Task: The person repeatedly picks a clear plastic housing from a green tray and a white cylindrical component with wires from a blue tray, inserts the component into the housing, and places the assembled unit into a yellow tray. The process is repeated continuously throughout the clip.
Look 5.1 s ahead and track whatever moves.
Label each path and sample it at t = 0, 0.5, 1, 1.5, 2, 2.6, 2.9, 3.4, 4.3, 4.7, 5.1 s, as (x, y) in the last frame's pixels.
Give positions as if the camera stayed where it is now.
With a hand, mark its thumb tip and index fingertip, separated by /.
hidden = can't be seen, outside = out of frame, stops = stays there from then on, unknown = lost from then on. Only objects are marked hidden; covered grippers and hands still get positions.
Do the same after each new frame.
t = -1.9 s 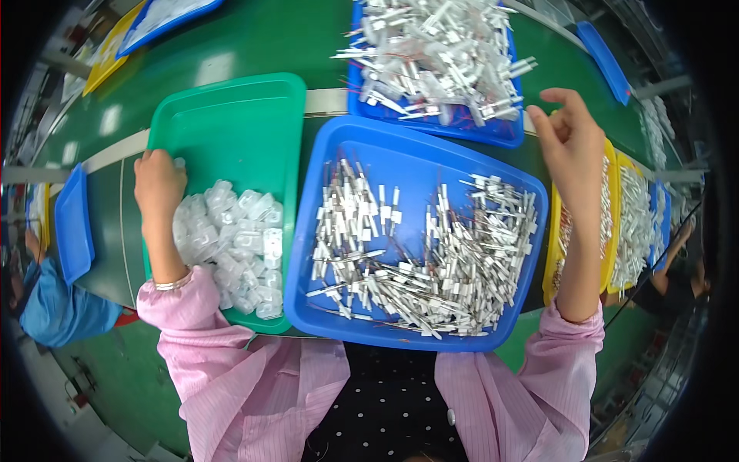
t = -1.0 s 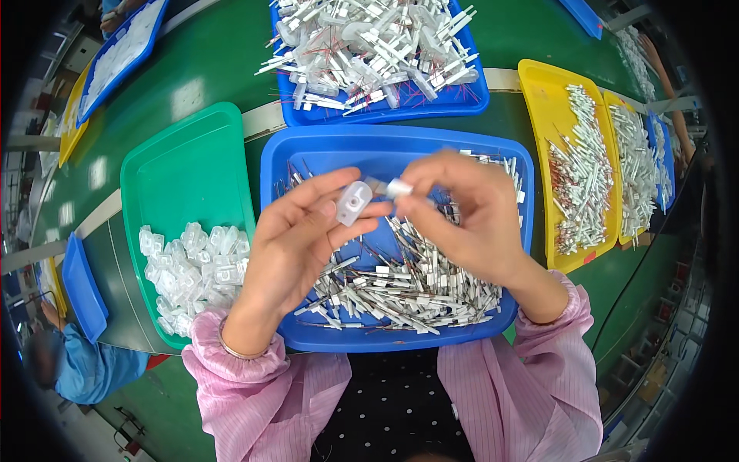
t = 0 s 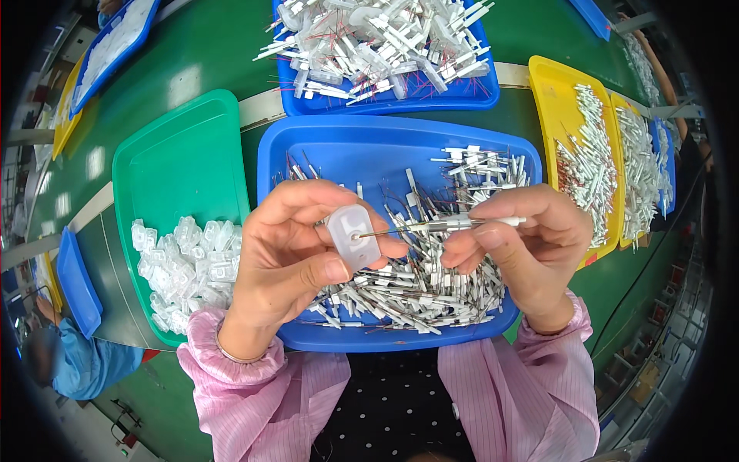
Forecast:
clear plastic housing: (352, 237) (368, 247) (365, 247) (325, 216) (350, 212) (350, 212) (349, 216) (351, 221) (355, 232) (357, 228) (359, 224)
white wired component with tab: (462, 223) (427, 249) (399, 249) (373, 213) (393, 208) (394, 200) (396, 208) (409, 216) (419, 238) (418, 224) (419, 223)
white cylindrical wired component: hidden hidden hidden hidden (598, 123) (474, 231) (466, 227) (466, 237) (430, 246) (423, 245) (421, 240)
left hand: (348, 268)/(342, 183) (366, 275)/(375, 216) (370, 271)/(365, 223) (330, 239)/(319, 187) (346, 228)/(348, 180) (343, 234)/(350, 176) (344, 239)/(351, 178) (354, 246)/(348, 182) (361, 259)/(351, 192) (363, 257)/(361, 206) (361, 248)/(356, 201)
right hand: (476, 235)/(477, 206) (450, 257)/(457, 239) (419, 246)/(420, 240) (544, 130)/(540, 126) (586, 106)/(584, 104) (461, 244)/(456, 223) (455, 235)/(450, 224) (449, 243)/(456, 232) (417, 257)/(416, 234) (397, 247)/(398, 231) (385, 245)/(391, 233)

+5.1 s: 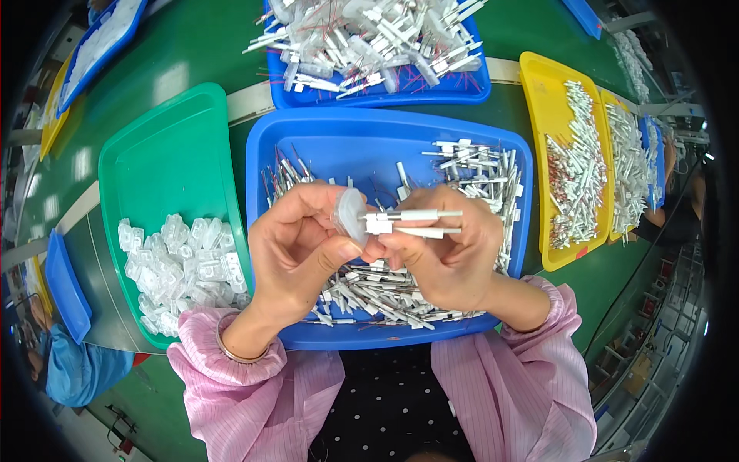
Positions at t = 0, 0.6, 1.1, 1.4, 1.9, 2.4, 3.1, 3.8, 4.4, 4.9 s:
clear plastic housing: (352, 216) outside hidden hidden hidden hidden hidden hidden hidden hidden
white wired component with tab: (413, 215) outside hidden hidden hidden hidden hidden hidden hidden hidden
white cylindrical wired component: (416, 232) outside hidden hidden hidden hidden hidden hidden hidden hidden
clear plastic housing: hidden hidden hidden (131, 207) (259, 185) (337, 241) (336, 255) (336, 255) (338, 258) (340, 247)
white wired component with tab: hidden hidden hidden hidden (374, 205) (437, 216) (447, 235) (447, 234) (424, 261) (416, 269)
left hand: (355, 241)/(349, 193) (339, 208)/(351, 183) (138, 235)/(132, 231) (139, 195)/(133, 194) (250, 192)/(252, 133) (353, 267)/(305, 195) (349, 300)/(338, 226) (342, 292)/(345, 220) (346, 286)/(354, 233) (349, 266)/(353, 220)
right hand: (379, 237)/(385, 225) outside (477, 8)/outside (401, 217)/(393, 211) (396, 205)/(397, 195) (446, 217)/(441, 202) (458, 245)/(456, 224) (459, 235)/(457, 224) (457, 259)/(451, 243) (454, 272)/(447, 258)

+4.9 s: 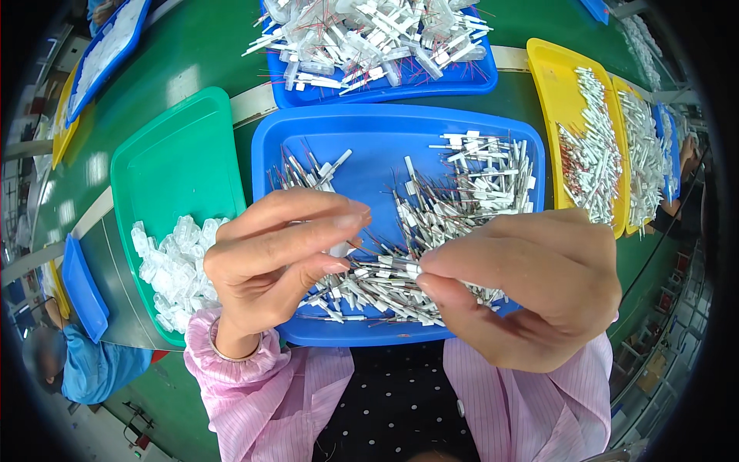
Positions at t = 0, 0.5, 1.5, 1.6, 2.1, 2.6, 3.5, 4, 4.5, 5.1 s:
clear plastic housing: (339, 247) (338, 244) (343, 241) (301, 214) (319, 201) (341, 204) (346, 216) (345, 222) (343, 231) (355, 226)
white wired component with tab: (416, 270) (407, 259) (390, 252) (348, 217) (357, 198) (385, 192) (407, 212) (406, 226) (399, 243) (419, 222)
white cylindrical wired component: hidden hidden hidden hidden (601, 115) (469, 218) (408, 272) (452, 285) (439, 271) (424, 235)
left hand: (349, 267)/(352, 220) (350, 274)/(349, 212) (346, 267)/(335, 213) (305, 237)/(290, 186) (309, 218)/(313, 163) (334, 227)/(334, 166) (344, 249)/(338, 179) (350, 256)/(339, 181) (349, 267)/(340, 187) (365, 257)/(354, 206)
right hand: (456, 273)/(447, 259) (440, 268)/(432, 255) (437, 242)/(441, 228) (539, 119)/(535, 117) (580, 97)/(579, 99) (448, 227)/(449, 215) (421, 291)/(414, 280) (428, 280)/(434, 262) (419, 271)/(418, 252) (396, 243)/(396, 230)

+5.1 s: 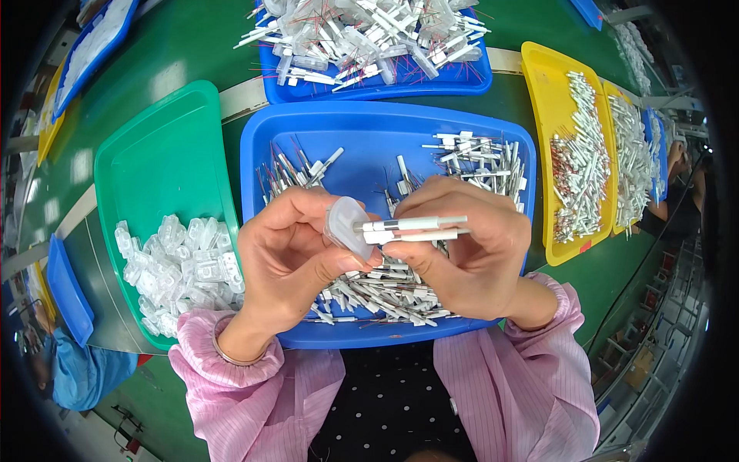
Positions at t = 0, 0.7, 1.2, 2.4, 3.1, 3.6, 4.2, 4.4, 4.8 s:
clear plastic housing: (350, 228) (352, 214) (412, 113) hidden hidden hidden hidden hidden hidden
white wired component with tab: (416, 223) (413, 210) (463, 110) hidden hidden hidden hidden hidden hidden
white cylindrical wired component: (423, 237) (417, 229) (460, 126) hidden hidden hidden hidden hidden hidden
clear plastic housing: hidden hidden hidden (229, 185) (312, 187) (323, 213) (324, 220) (324, 220) (336, 225)
white wired component with tab: hidden hidden hidden hidden (439, 200) (420, 214) (415, 219) (416, 237) (408, 209)
left hand: (360, 259)/(349, 207) (359, 251)/(351, 199) (363, 229)/(330, 141) (236, 196)/(228, 156) (300, 195)/(312, 137) (306, 227)/(328, 164) (321, 245)/(329, 174) (323, 244)/(329, 176) (336, 250)/(336, 182)
right hand: (393, 245)/(395, 231) (398, 230)/(412, 201) (450, 112)/(450, 103) (353, 171)/(338, 165) (443, 205)/(443, 186) (445, 223)/(443, 199) (453, 234)/(454, 211) (442, 249)/(449, 230) (429, 215)/(434, 190)

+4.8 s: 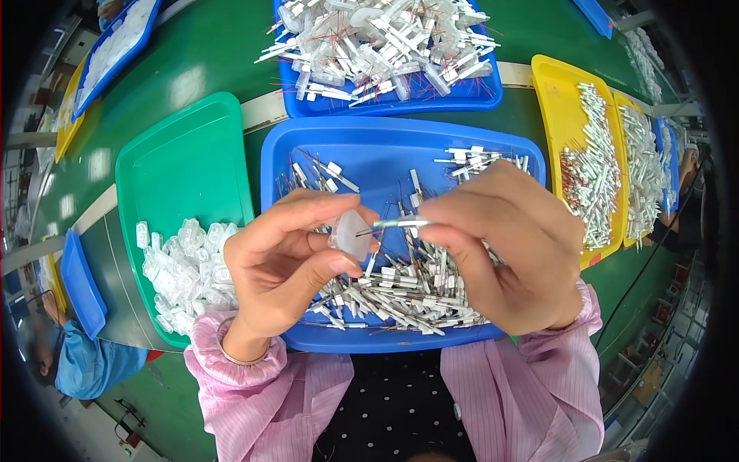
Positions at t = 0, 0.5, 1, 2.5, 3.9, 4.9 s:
clear plastic housing: (350, 234) (344, 231) (341, 233) (287, 246) (337, 219) (349, 234)
white wired component with tab: (416, 222) (415, 239) (399, 235) (418, 199) (410, 235) (406, 220)
left hand: (349, 257)/(350, 195) (347, 257)/(344, 193) (340, 260)/(340, 192) (332, 220)/(334, 217) (355, 249)/(351, 165) (358, 262)/(367, 191)
right hand: (436, 227)/(439, 205) (434, 253)/(443, 233) (425, 255)/(419, 216) (440, 211)/(424, 189) (438, 248)/(431, 232) (418, 231)/(419, 209)

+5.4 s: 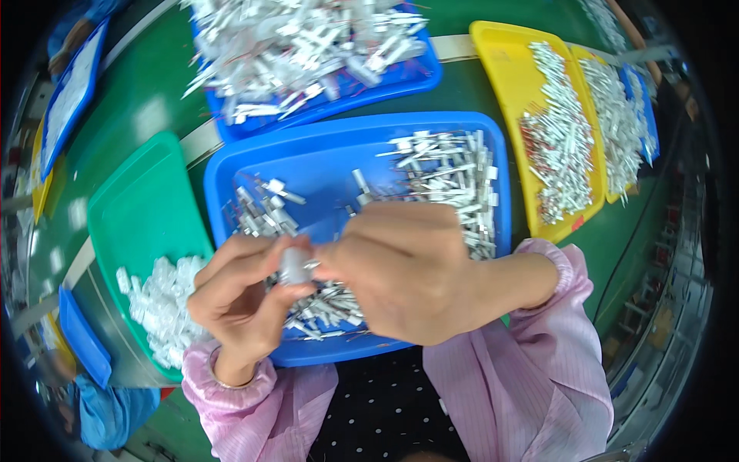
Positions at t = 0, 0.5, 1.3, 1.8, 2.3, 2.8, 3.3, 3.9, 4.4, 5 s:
clear plastic housing: (294, 266) (253, 242) (280, 223) (285, 241) (290, 239) (307, 240) (321, 239) (365, 91) (363, 31) hidden
white wired component with tab: (314, 264) (307, 236) (303, 208) (328, 241) (334, 232) (350, 231) (356, 241) (390, 58) hidden hidden
white cylindrical wired component: hidden hidden (445, 221) (392, 241) (372, 252) (356, 238) (363, 250) (409, 69) hidden hidden
left hand: (313, 286)/(287, 245) (269, 267)/(252, 212) (269, 247)/(276, 196) (275, 271)/(272, 211) (285, 273)/(276, 217) (301, 272)/(289, 220) (311, 274)/(294, 227) (271, 224)/(266, 174) (213, 281)/(212, 262) (156, 247)/(149, 216)
right hand: (344, 269)/(333, 266) (561, 109)/(558, 104) (441, 227)/(426, 215) (383, 250)/(382, 239) (351, 268)/(351, 247) (337, 254)/(331, 241) (333, 259)/(336, 249) (386, 85)/(386, 89) outside (345, 209)/(331, 202)

